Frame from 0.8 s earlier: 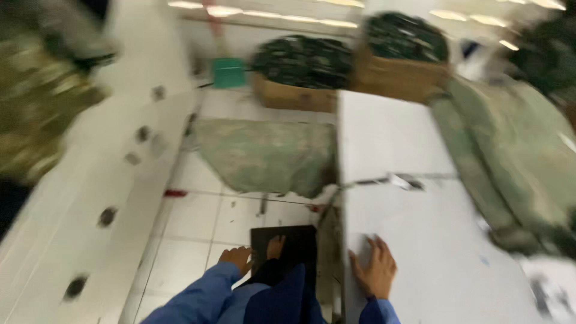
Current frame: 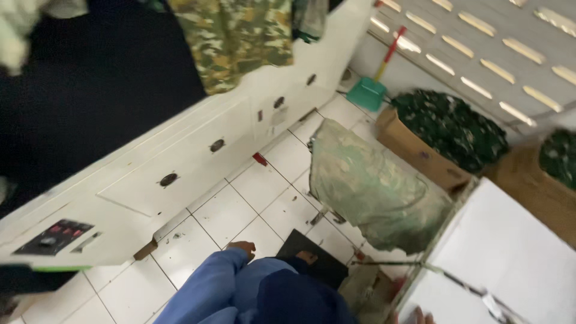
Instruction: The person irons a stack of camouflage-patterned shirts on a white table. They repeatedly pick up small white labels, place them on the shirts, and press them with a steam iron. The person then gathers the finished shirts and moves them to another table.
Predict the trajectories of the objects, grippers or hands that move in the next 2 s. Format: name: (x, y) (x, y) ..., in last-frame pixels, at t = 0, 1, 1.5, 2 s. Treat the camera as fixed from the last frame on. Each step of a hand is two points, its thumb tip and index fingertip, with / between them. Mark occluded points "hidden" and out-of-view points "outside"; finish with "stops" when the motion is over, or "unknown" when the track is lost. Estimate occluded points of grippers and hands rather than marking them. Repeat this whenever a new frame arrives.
padded board with faded green camouflage cover: (373, 189) (459, 125) (439, 132) (426, 130)
left hand: (254, 255)/(255, 249) (328, 141)/(308, 135) (324, 125)/(306, 127) (319, 132)/(312, 139)
right hand: (386, 298)/(412, 288) (439, 211)/(442, 233) (407, 202)/(413, 223) (390, 210)/(394, 214)

